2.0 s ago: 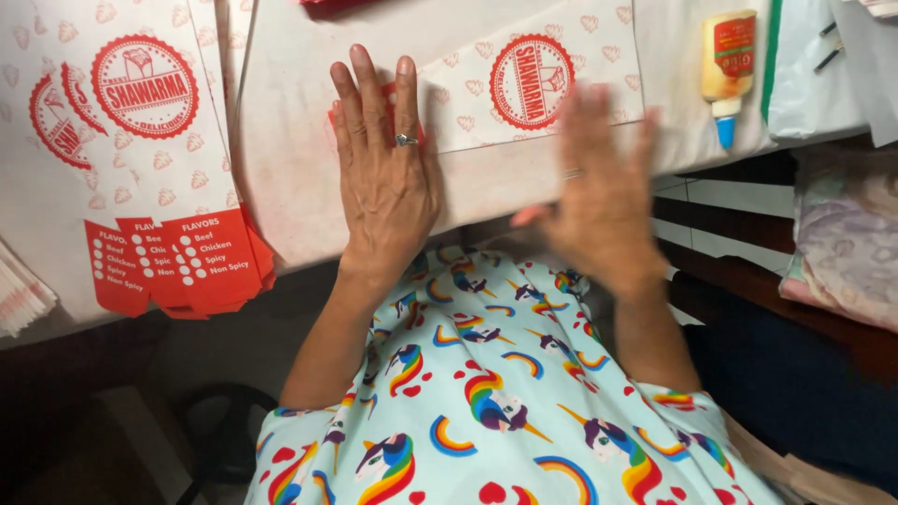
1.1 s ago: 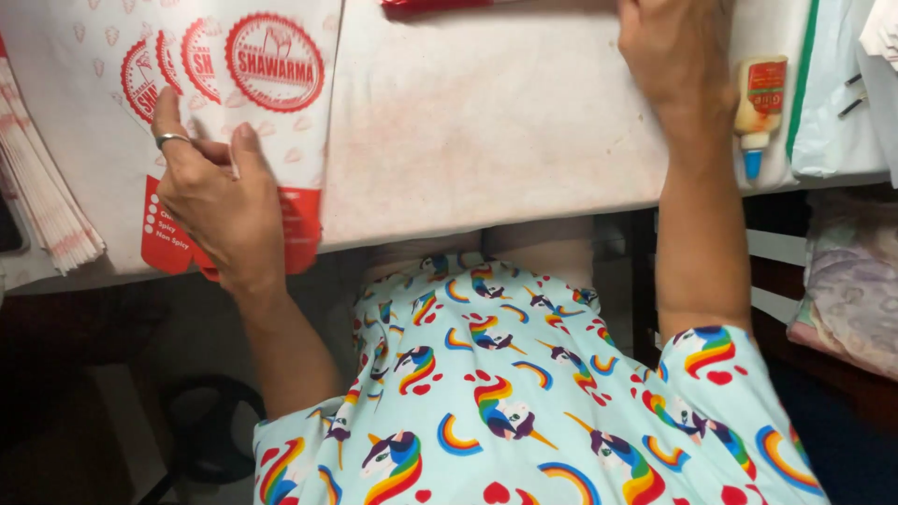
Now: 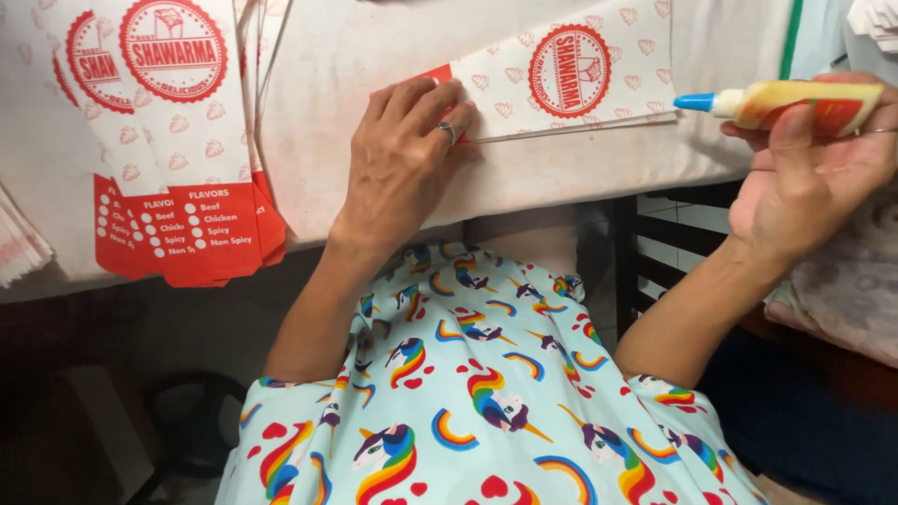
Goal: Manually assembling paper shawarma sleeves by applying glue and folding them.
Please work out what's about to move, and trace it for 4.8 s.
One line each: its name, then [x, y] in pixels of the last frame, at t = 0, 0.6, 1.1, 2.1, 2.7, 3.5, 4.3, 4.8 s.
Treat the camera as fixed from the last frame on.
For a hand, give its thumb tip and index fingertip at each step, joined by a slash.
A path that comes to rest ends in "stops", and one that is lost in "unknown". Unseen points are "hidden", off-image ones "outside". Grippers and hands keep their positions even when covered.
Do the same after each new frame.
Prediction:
yellow glue bottle with blue nozzle: [789, 107] [635, 117] [762, 118] [544, 102] [753, 78] stops
left hand: [469, 143]/[467, 107] [451, 83]/[449, 75] [440, 77]/[436, 70] [446, 106]/[442, 100] [454, 128]/[461, 123] [458, 128]/[458, 121] [489, 153]/[499, 113] [495, 163]/[500, 120]
right hand: [788, 115]/[846, 82] [619, 119]/[665, 105] [761, 103]/[796, 113] [543, 107]/[580, 69] [646, 114]/[644, 101] [647, 109]/[644, 110] [629, 137]/[636, 105] [532, 188]/[568, 107]

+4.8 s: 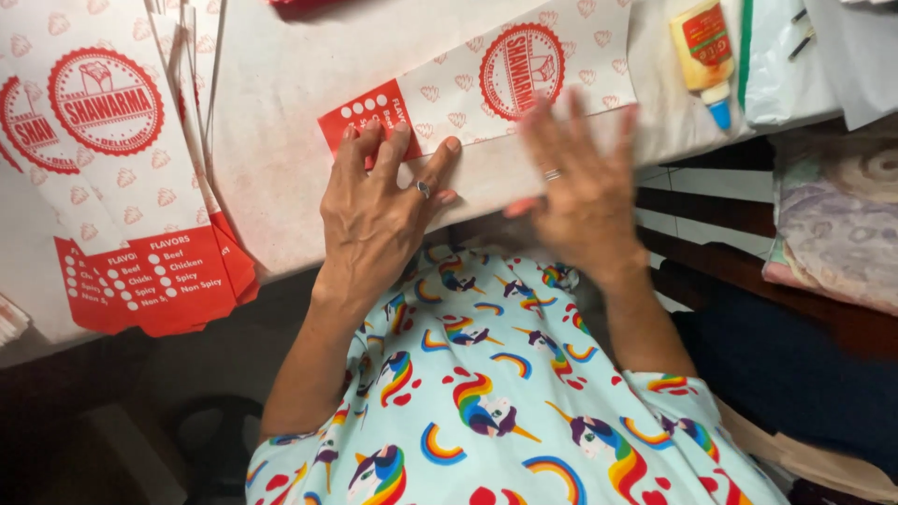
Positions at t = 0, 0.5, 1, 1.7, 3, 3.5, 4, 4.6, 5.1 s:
yellow glue bottle with blue nozzle: [703, 56] [703, 56] [703, 56] [703, 56] [703, 56] [703, 56] [703, 56] [708, 65] [752, 95]
red and white shawarma paper sleeve: [480, 87] [480, 95] [477, 102] [474, 101] [479, 100] [511, 178] [489, 187] hidden hidden
red and white shawarma paper sleeve: [132, 161] [132, 161] [132, 161] [132, 161] [132, 161] [132, 161] [132, 161] [132, 161] [491, 107]
left hand: [453, 184]/[451, 142] [455, 193]/[455, 150] [449, 190]/[443, 159] [387, 153]/[357, 104] [443, 152]/[427, 79] [431, 229]/[452, 181] [459, 227]/[475, 178] [203, 154]/[184, 125] [438, 172]/[433, 146]
right hand: [496, 203]/[522, 115] [519, 130]/[505, 102] [522, 120]/outside [516, 147]/outside [519, 225]/[566, 104] [606, 29]/outside unknown

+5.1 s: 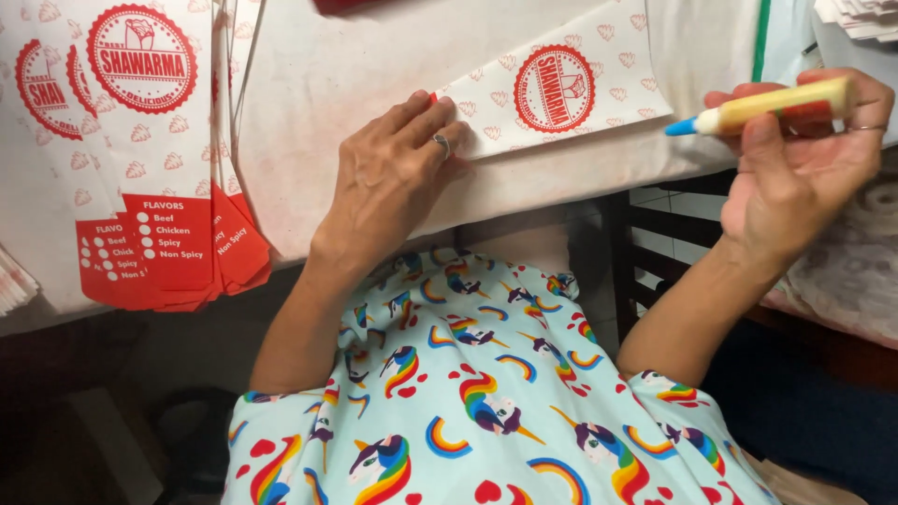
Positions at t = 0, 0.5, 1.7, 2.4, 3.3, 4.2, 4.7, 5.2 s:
yellow glue bottle with blue nozzle: [769, 109] [628, 126] [484, 164] [703, 73] [705, 109] [705, 109] [705, 109] [716, 92]
red and white shawarma paper sleeve: [516, 102] [529, 94] [514, 101] [510, 101] [506, 116] [496, 125] hidden hidden
red and white shawarma paper sleeve: [152, 126] [152, 126] [152, 126] [152, 126] [152, 126] [152, 126] [325, 127] [504, 100]
left hand: [459, 162]/[457, 136] [433, 109]/[430, 110] [433, 110]/[426, 99] [477, 137]/[473, 96] [450, 159]/[436, 100] [507, 202]/[402, 109] [291, 176]/[261, 122] [262, 114]/[238, 85]
right hand: [745, 121]/[821, 84] [602, 132]/[657, 110] [467, 171]/[495, 145] [709, 76]/[723, 21] [551, 104]/[570, 27] [540, 153]/outside unknown

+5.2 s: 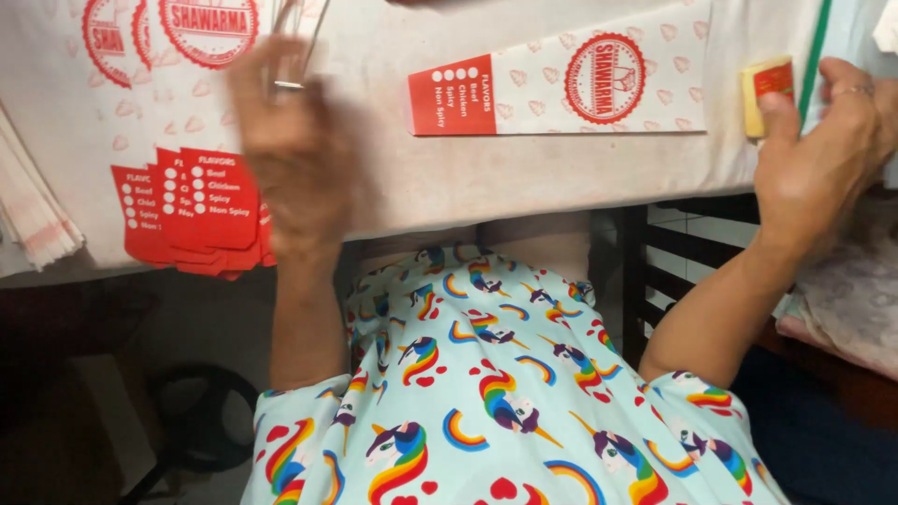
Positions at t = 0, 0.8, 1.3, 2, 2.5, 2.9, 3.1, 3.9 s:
yellow glue bottle with blue nozzle: [769, 95] [643, 117] [770, 124] [561, 134] [746, 91] [780, 76] [770, 110] [770, 110]
left hand: [321, 85]/[303, 53] [471, 84]/[463, 80] [456, 76]/[452, 73] [464, 73]/[457, 68] [497, 115]/[477, 94] [508, 116]/[515, 70] [508, 120]/[513, 68] [421, 153]/[382, 93]
right hand: [774, 102]/[814, 64] [620, 126]/[675, 102] [755, 117]/[818, 111] [551, 137]/[593, 118] [726, 91]/[812, 43] [683, 114]/[715, 66] [552, 189]/[597, 101] [604, 92]/[680, 9]

